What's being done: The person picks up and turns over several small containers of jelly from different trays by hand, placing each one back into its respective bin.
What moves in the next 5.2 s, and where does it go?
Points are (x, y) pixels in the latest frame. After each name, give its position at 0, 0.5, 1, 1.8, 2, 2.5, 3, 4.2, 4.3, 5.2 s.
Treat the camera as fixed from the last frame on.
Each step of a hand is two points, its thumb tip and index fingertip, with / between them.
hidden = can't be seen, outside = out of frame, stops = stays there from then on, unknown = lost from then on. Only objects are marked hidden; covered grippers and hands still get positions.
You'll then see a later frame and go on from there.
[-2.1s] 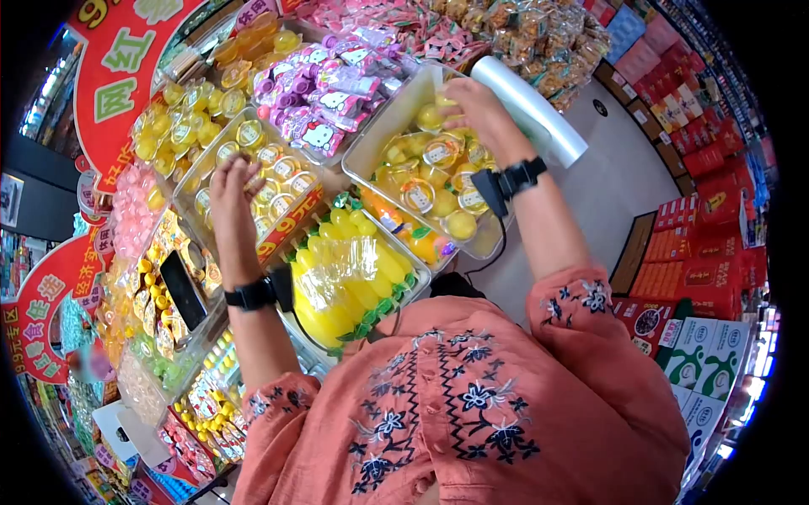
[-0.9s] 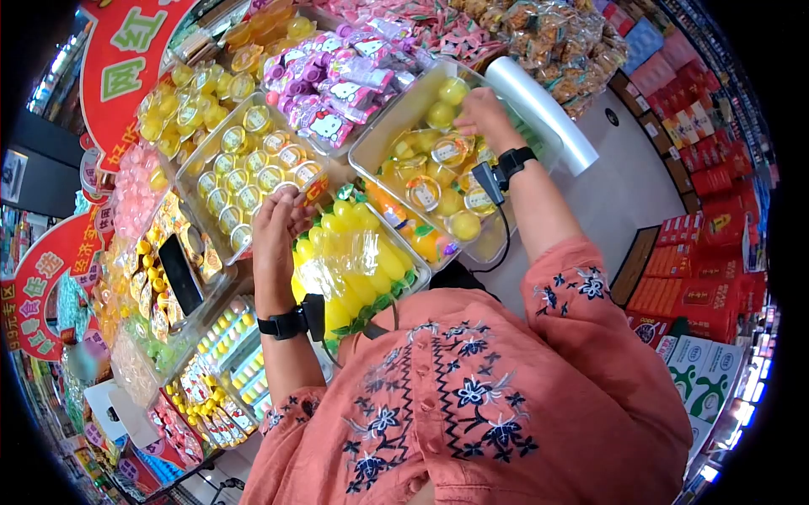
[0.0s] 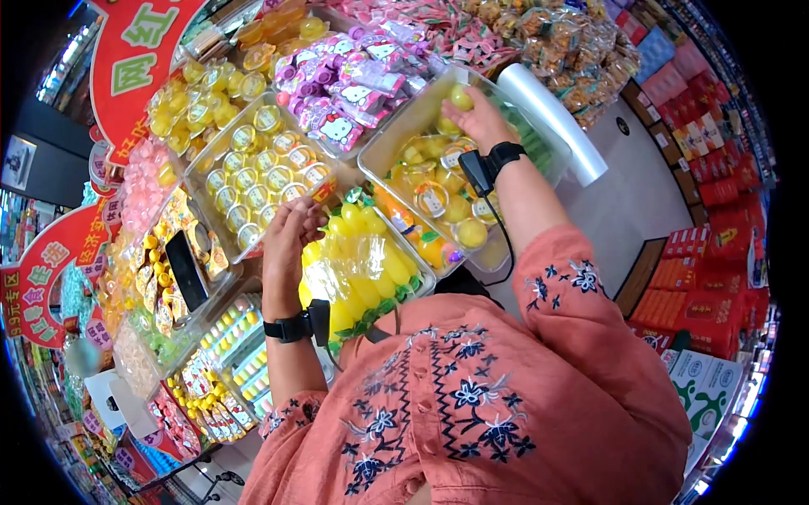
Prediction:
yellow jelly cup: (463, 97) (455, 91) (367, 152) (339, 206) (330, 200) (321, 198) (213, 147) (220, 160) stops
left hand: (300, 204)/(310, 202) (304, 208)/(314, 206) (334, 186)/(347, 179) (318, 197)/(323, 195) (311, 202)/(318, 203) (308, 191)/(321, 189) (205, 148)/(212, 151) (196, 151)/(200, 149) (197, 143)/(204, 137) (294, 204)/(303, 201)
right hand: (467, 87)/(460, 91) (470, 77)/(446, 81) (393, 157)/(376, 122) (359, 202)/(341, 176) (349, 178)/(340, 170) (345, 159)/(335, 178) (373, 154)/(357, 174) (407, 156)/(395, 165) (434, 139)/(421, 141) (396, 140)/(412, 143)

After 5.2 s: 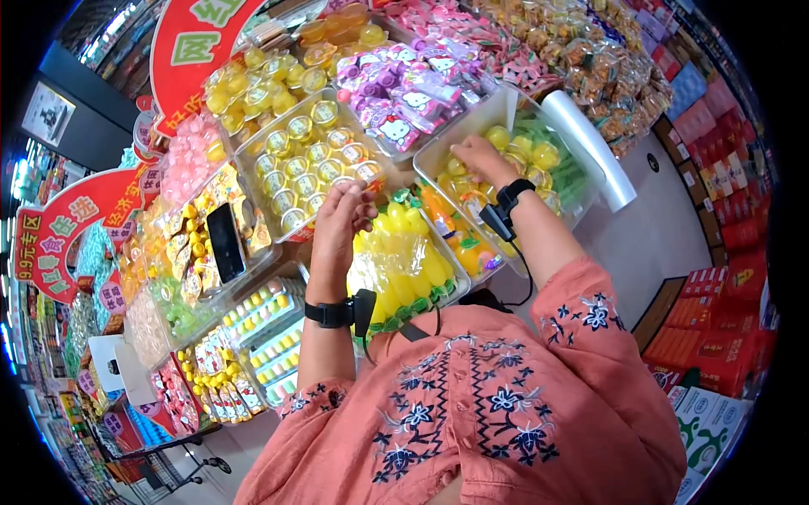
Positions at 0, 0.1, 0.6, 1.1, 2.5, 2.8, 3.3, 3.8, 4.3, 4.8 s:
yellow jelly cup: hidden hidden (442, 166) (440, 153) (363, 174) (282, 142) (261, 155) stops
left hand: (355, 187)/(363, 187) (354, 189)/(363, 186) (354, 196)/(365, 193) (365, 192)/(377, 191) (353, 182)/(355, 164) (273, 150)/(280, 144) (255, 153)/(262, 149) (258, 163)/(261, 163) (256, 158)/(261, 162) (259, 165)/(262, 163)
right hand: (450, 147)/(462, 152) (442, 152)/(457, 155) (439, 173)/(448, 160) (453, 161)/(445, 135) (381, 192)/(377, 153) (388, 185)/(389, 151) (394, 196)/(392, 164) (393, 200)/(389, 171) (394, 203)/(389, 180) (393, 205)/(388, 189)

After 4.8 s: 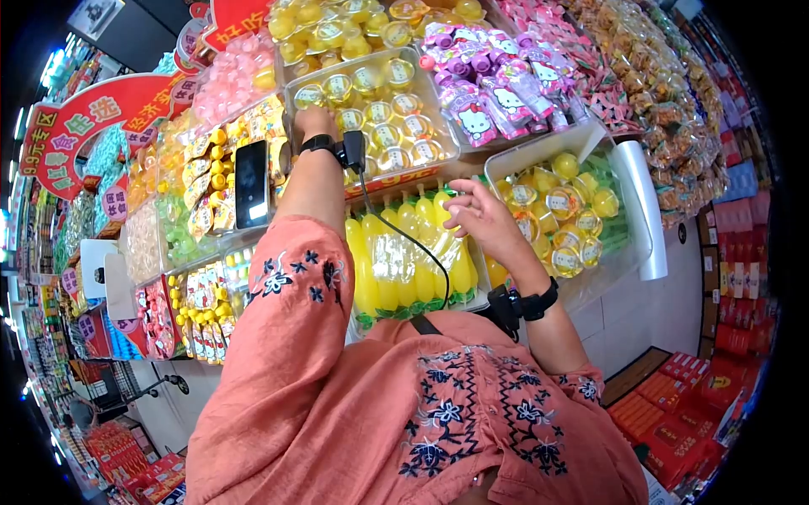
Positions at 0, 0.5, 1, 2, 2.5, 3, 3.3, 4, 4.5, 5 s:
yellow jelly cup: hidden hidden hidden (520, 196) (529, 177) (478, 196) (473, 193) (404, 87) (408, 95) (411, 94)
left hand: (310, 106)/(313, 104) (311, 95)/(316, 98) (437, 160)/(444, 148) (431, 190)/(443, 190) (444, 189)/(456, 188) (455, 198)/(460, 183) (452, 195)/(458, 186) (394, 84)/(395, 91) (400, 92)/(404, 96) (402, 96)/(405, 97)
right hand: (455, 208)/(452, 186) (456, 211)/(451, 196) (565, 170)/(559, 161) (517, 199)/(527, 194) (554, 182)/(547, 174) (508, 200)/(498, 186) (504, 198)/(494, 186) (521, 204)/(508, 193) (523, 204)/(509, 195) (525, 207)/(512, 201)

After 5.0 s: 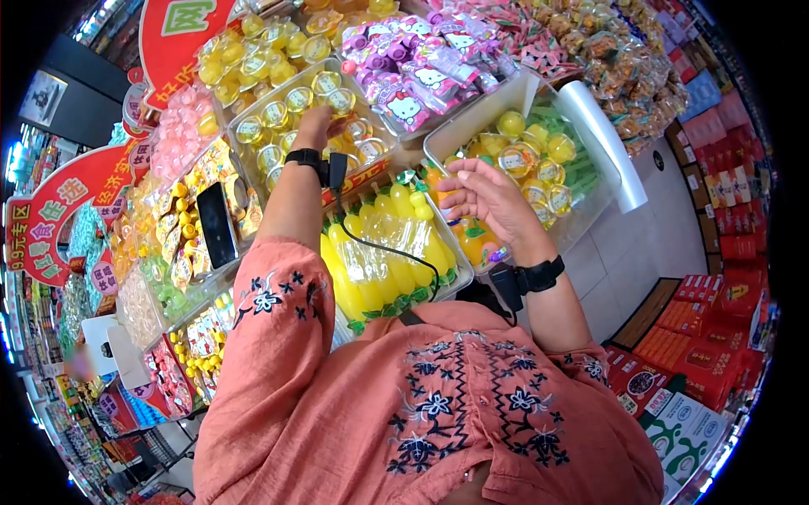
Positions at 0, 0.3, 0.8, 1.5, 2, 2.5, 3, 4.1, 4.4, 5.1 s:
yellow jelly cup: (340, 101) (340, 101) (340, 101) (340, 101) (340, 101) (340, 101) (329, 84) stops
left hand: (334, 106)/(337, 105) (317, 100)/(323, 102) (402, 174)/(404, 194) (335, 96)/(330, 96) (356, 112)/(332, 87) (356, 115)/(331, 92) (335, 94)/(318, 78) (337, 96)/(326, 70) stops
right hand: (465, 171)/(453, 171) (469, 173)/(458, 170) (506, 157)/(498, 151) (499, 179)/(499, 173) (493, 185)/(492, 178) (483, 188)/(481, 182) (475, 190)/(475, 184) (445, 155)/(444, 143) (448, 160)/(448, 148) (447, 164)/(446, 152)

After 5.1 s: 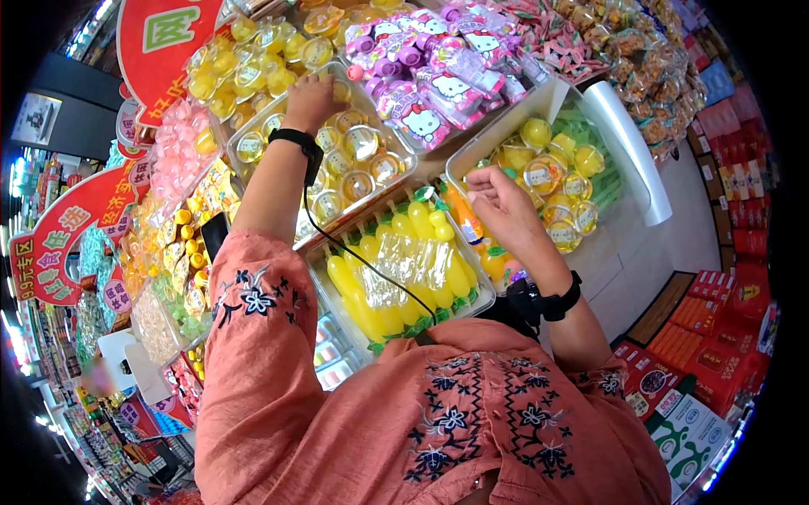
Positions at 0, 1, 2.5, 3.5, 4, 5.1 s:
yellow jelly cup: (338, 93) hidden (348, 112) stops
left hand: (343, 109)/(330, 81) (342, 96)/(321, 77) (362, 120)/(347, 127) (480, 193)/(472, 180) (506, 212)/(496, 201) (482, 168)/(475, 139)
right hand: (473, 196)/(471, 180) (478, 199)/(477, 184) (490, 214)/(489, 200) (539, 145)/(539, 136) (508, 169)/(507, 154) (506, 191)/(503, 118)

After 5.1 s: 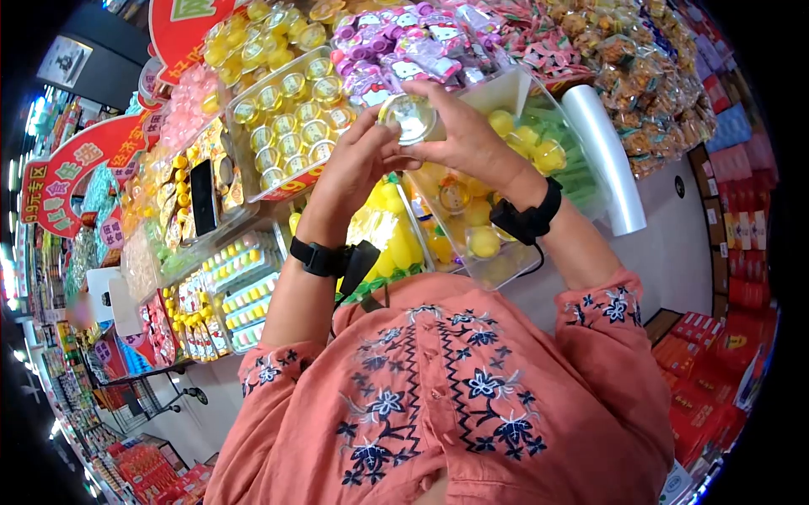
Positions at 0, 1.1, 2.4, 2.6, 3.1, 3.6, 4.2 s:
yellow jelly cup: (408, 119) (342, 115) (296, 104) stops
yellow jelly cup: hidden (498, 124) (498, 124) (498, 124) (498, 124) (495, 126) (470, 126)
left hand: (389, 126)/(396, 107) (333, 127)/(341, 114) (294, 106)/(298, 110) (295, 104)/(299, 110) (284, 95)/(294, 93) (355, 127)/(362, 125) (441, 110)/(442, 93)
right hand: (411, 148)/(410, 85) (367, 114)/(371, 122) (409, 124)/(405, 129) (421, 125)/(417, 129) (516, 96)/(521, 85) (496, 128)/(500, 113) (494, 102)/(463, 121)

